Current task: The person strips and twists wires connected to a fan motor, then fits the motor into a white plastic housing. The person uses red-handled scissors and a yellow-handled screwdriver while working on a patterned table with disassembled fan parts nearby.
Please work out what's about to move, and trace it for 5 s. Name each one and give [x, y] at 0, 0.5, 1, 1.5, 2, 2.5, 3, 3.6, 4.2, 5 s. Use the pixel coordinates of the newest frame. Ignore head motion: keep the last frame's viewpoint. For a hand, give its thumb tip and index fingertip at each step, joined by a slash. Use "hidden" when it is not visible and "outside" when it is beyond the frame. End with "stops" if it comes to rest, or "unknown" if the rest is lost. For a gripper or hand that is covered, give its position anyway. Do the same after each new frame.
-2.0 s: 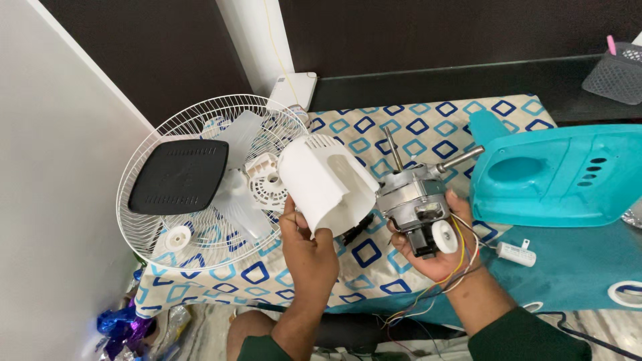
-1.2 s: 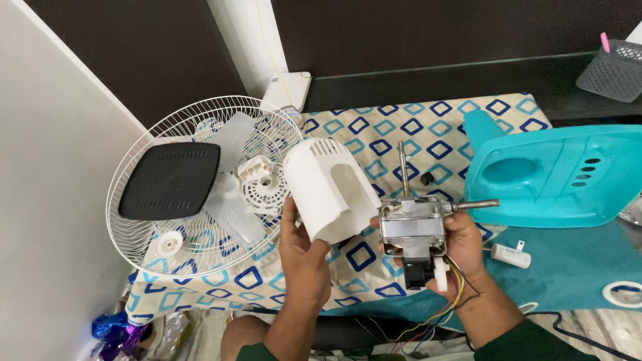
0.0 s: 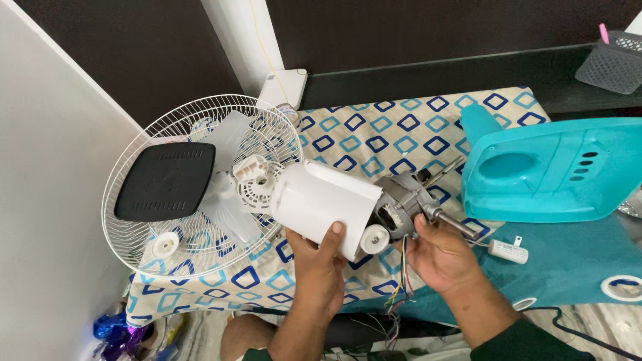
white plastic motor housing: [324, 208] [338, 203] [335, 203] [344, 201] [358, 209] [361, 205] [345, 202] [332, 196] [329, 199] [360, 223]
metal fan motor with wires: [397, 208] [400, 208] [396, 209] [395, 199] [393, 196] [380, 186] [363, 184] [344, 179] [345, 180] [382, 207]
left hand: [338, 226]/[305, 211] [362, 230]/[336, 210] [358, 228]/[335, 211] [369, 245]/[354, 210] [379, 252]/[363, 211] [363, 234]/[357, 208] [332, 221]/[342, 205] [317, 218]/[340, 204] [317, 216]/[339, 204] [330, 226]/[361, 219]
right hand: [419, 217]/[407, 200] [398, 225]/[399, 193] [422, 204]/[397, 193] [427, 203]/[394, 205] [419, 200]/[383, 205] [402, 214]/[385, 224] [395, 220]/[381, 232] [374, 258]/[382, 242] [407, 227]/[407, 235] [411, 183]/[413, 169]

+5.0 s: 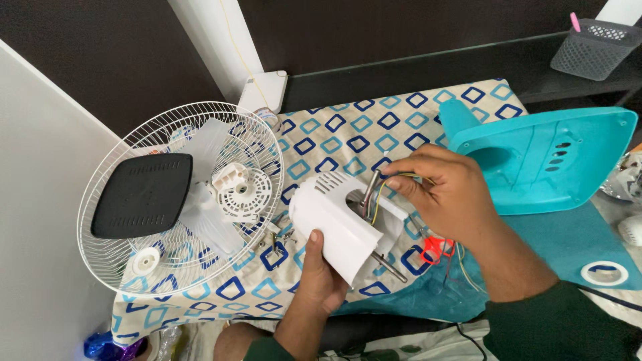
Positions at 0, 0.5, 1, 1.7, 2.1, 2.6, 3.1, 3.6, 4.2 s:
white plastic motor housing: [344, 225] [358, 240] [354, 237] [358, 234] [361, 239] [356, 206] [351, 154] [358, 141] [353, 146]
metal fan motor with wires: [363, 209] [376, 241] [370, 234] [375, 232] [376, 240] [367, 226] [355, 174] [359, 166] [354, 178]
left hand: [313, 230]/[345, 220] [319, 240]/[359, 233] [314, 231]/[351, 224] [317, 225]/[354, 230] [312, 225]/[357, 230] [333, 204]/[329, 199] [337, 144]/[336, 146] [372, 177]/[333, 127] [352, 190]/[326, 135]
right hand: [386, 184]/[388, 170] [394, 170]/[388, 167] [405, 197]/[397, 193] [392, 216]/[391, 206] [391, 214]/[394, 206] [404, 187]/[401, 189] [400, 156]/[397, 159] [396, 153]/[393, 157] [398, 177]/[396, 162]

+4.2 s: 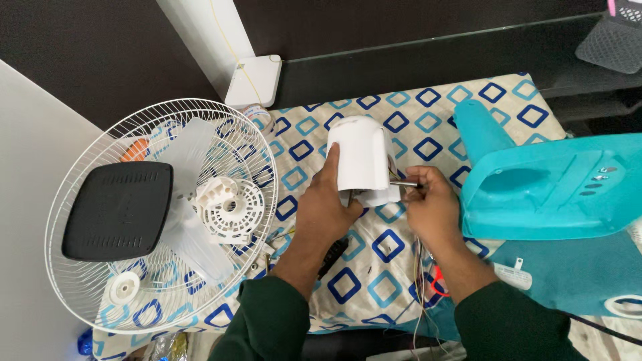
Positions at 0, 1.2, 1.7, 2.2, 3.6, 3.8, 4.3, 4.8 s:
white plastic motor housing: [361, 158] [378, 155] [376, 158] [371, 184] [372, 225] [371, 223] [344, 206] [237, 173]
metal fan motor with wires: [361, 192] [381, 189] [395, 189] hidden hidden hidden [398, 254] [377, 214]
left hand: [359, 208]/[330, 145] [355, 225]/[333, 173] [373, 250]/[353, 181] [365, 226]/[312, 177] [370, 267]/[310, 176] [369, 264]/[308, 173] [341, 223]/[272, 170] [216, 187]/[205, 169]
right hand: [410, 190]/[408, 173] [366, 192]/[362, 191] [373, 195]/[381, 202] [413, 190]/[401, 225] [481, 241]/[396, 239] [474, 246]/[394, 241] [453, 256]/[391, 260] [451, 253]/[391, 256]

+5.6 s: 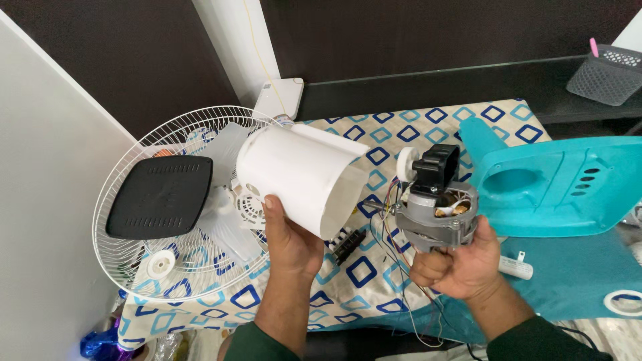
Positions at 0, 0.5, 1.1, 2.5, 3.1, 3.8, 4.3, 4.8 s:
white plastic motor housing: [300, 178] [283, 210] [283, 207] [244, 207] [262, 206] [174, 193] [293, 159] [348, 142]
metal fan motor with wires: [436, 204] [402, 207] [374, 235] [393, 234] [387, 229] [414, 207] [419, 211] [409, 219]
left hand: [268, 199]/[286, 172] [256, 221]/[282, 190] [265, 218]/[290, 192] [193, 227]/[232, 179] [224, 235]/[254, 198] [159, 226]/[176, 190] [303, 164]/[254, 139] [366, 145]/[312, 115]
right hand: [489, 218]/[419, 231] [407, 250]/[402, 214] [379, 266]/[410, 220] [430, 233]/[405, 229] [392, 263]/[420, 210] [420, 228]/[435, 207] [446, 216]/[433, 221] [433, 223]/[422, 224]

